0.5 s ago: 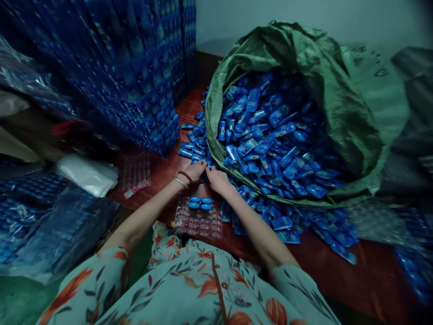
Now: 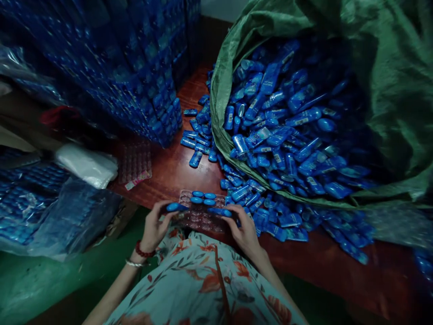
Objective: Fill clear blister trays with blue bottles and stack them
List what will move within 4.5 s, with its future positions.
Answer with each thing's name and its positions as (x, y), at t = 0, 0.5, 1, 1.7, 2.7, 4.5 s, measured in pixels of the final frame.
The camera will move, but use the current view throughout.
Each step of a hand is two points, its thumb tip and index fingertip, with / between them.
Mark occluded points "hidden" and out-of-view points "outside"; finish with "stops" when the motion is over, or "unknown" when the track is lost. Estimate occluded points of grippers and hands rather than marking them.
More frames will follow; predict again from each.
blue bottle: (177, 208) (199, 210) (200, 205) stops
blue bottle: (221, 212) (211, 209) stops
blue bottle: (196, 159) (196, 159) (196, 159) (166, 190) hidden (198, 205)
blue bottle: hidden hidden (227, 187) (237, 193) hidden (209, 206)
left hand: (173, 210)/(171, 203) (192, 213)/(202, 207) (184, 189)/(188, 182) (163, 193)/(161, 189) (195, 219)/(203, 217) unknown
right hand: (227, 216)/(226, 209) (212, 210)/(205, 205) (226, 196)/(217, 189) (237, 195)/(239, 189) (213, 219)/(205, 215) (230, 221)/(227, 215)

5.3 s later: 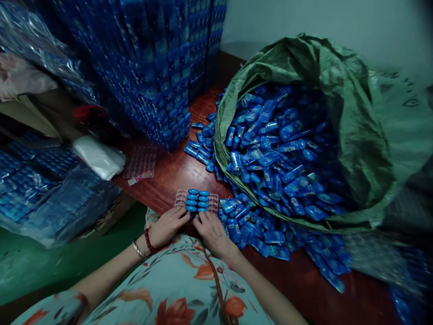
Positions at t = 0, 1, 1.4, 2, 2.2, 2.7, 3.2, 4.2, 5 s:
blue bottle: (189, 215) (187, 205) stops
blue bottle: hidden hidden hidden (173, 210) (173, 212) (175, 208) (182, 213) (183, 208) (183, 208)
blue bottle: hidden (240, 192) (250, 213) (245, 207) (226, 205) (224, 212) (221, 215) (211, 226) (218, 228)
left hand: (184, 219)/(192, 217) (221, 216)/(225, 209) (225, 218)/(227, 213) (176, 217)/(185, 211) (170, 212)/(179, 203) (172, 211)/(181, 205) (176, 215)/(186, 213) (201, 234)/(189, 244) (204, 237)/(195, 245)
right hand: (200, 222)/(194, 219) (237, 196)/(237, 187) (255, 212)/(257, 205) (249, 209)/(248, 206) (228, 212)/(230, 207) (226, 212)/(227, 208) (226, 212)/(227, 211) (220, 219)/(218, 217) (236, 221)/(234, 219)

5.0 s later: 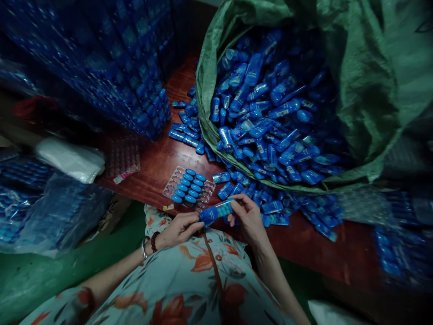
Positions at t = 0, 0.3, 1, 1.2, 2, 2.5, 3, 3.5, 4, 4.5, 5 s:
clear blister tray: (189, 190) (189, 190) (189, 190) (193, 190) (192, 187) (193, 187) stops
blue bottle: (216, 212) (226, 222) hidden hidden hidden hidden hidden hidden hidden hidden hidden
blue bottle: (221, 178) (221, 178) (221, 178) (221, 178) (223, 187) (219, 186) (201, 201) (198, 200) stops
left hand: (203, 224)/(195, 233) (216, 232)/(205, 239) (218, 213)/(223, 208) (195, 199)/(203, 183) (194, 190)/(200, 177) (197, 193)/(203, 178) (194, 190)/(202, 177) (196, 190)/(205, 179) (198, 189)/(207, 178) (199, 191)/(207, 177) (199, 194)/(206, 176)
right hand: (234, 201)/(232, 200) (235, 210)/(232, 209) unknown

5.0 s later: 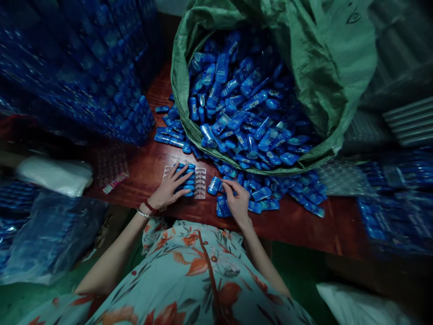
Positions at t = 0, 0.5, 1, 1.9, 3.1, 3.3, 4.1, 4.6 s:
blue bottle: hidden hidden (222, 184) (158, 174) (166, 168) stops
blue bottle: hidden hidden (229, 178) (208, 168) (201, 169) stops
blue bottle: hidden hidden hidden hidden hidden hidden (224, 192) (200, 197)
blue bottle: hidden hidden hidden hidden hidden hidden (237, 197) (228, 195)
left hand: (188, 191)/(193, 172) (218, 191)/(221, 183) (212, 189)/(222, 178) (160, 178)/(157, 170) (161, 171)/(170, 167) (167, 170)/(171, 170) (228, 218)/(227, 197) (186, 198)/(198, 190)
right hand: (225, 184)/(220, 181) (228, 183)/(216, 176) (228, 184)/(223, 173) (213, 169)/(212, 164) (207, 168)/(199, 165) (205, 168)/(196, 166) (235, 214)/(235, 201) (224, 199)/(231, 190)

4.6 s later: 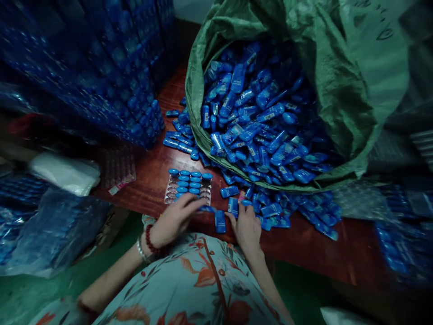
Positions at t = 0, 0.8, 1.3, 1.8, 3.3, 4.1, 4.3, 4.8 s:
blue bottle: (206, 209) (167, 177) (169, 177) stops
blue bottle: (233, 207) (207, 183) (203, 182) (205, 176) stops
blue bottle: (221, 221) (221, 221) (221, 221) (219, 222) (169, 183) stops
blue bottle: hidden hidden (230, 190) (226, 191) (203, 187) (205, 181) stops
blue bottle: hidden hidden hidden hidden hidden (230, 192) (231, 191) (202, 216)
blue bottle: hidden hidden hidden hidden hidden (246, 207) (242, 206) (226, 194)
left hand: (192, 210)/(205, 202) (168, 182)/(177, 179) (170, 181)/(177, 175) (209, 221)/(219, 215) (162, 188)/(171, 181) (197, 204)/(205, 194) (230, 197)/(231, 189) (199, 217)/(208, 209)
right hand: (230, 210)/(238, 201) (211, 185)/(205, 179) (206, 183)/(200, 180) (229, 192)/(223, 185) (207, 190)/(201, 186) (244, 211)/(248, 203) (237, 209)/(243, 197) (229, 196)/(231, 191)

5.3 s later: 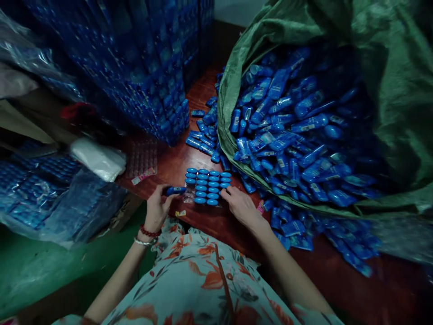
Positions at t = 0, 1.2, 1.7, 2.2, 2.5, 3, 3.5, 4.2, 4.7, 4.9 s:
blue bottle: (175, 190) (191, 183) stops
blue bottle: hidden hidden (236, 209) (239, 209) (235, 228) (179, 193) (188, 190) stops
blue bottle: hidden hidden (253, 208) (254, 206) (264, 206) (225, 199) (226, 198) hidden hidden hidden
blue bottle: hidden hidden hidden hidden hidden hidden (247, 201) (244, 199) (256, 212) (259, 214)
left hand: (175, 193)/(171, 187) (184, 190)/(196, 182) (192, 200)/(199, 188) (237, 208)/(238, 204) (226, 223)/(232, 222) (175, 197)/(178, 191) (183, 196)/(194, 194) (223, 202)/(236, 195) (247, 182)/(245, 183) (252, 191)/(253, 191)
right hand: (228, 196)/(221, 196) (271, 221)/(281, 211) (262, 215)/(263, 204) (251, 206)/(254, 199) (261, 207)/(262, 200) (230, 205)/(221, 198) (229, 206)/(219, 193) (247, 202)/(251, 197) (260, 218)/(258, 210) (266, 217)/(262, 212)

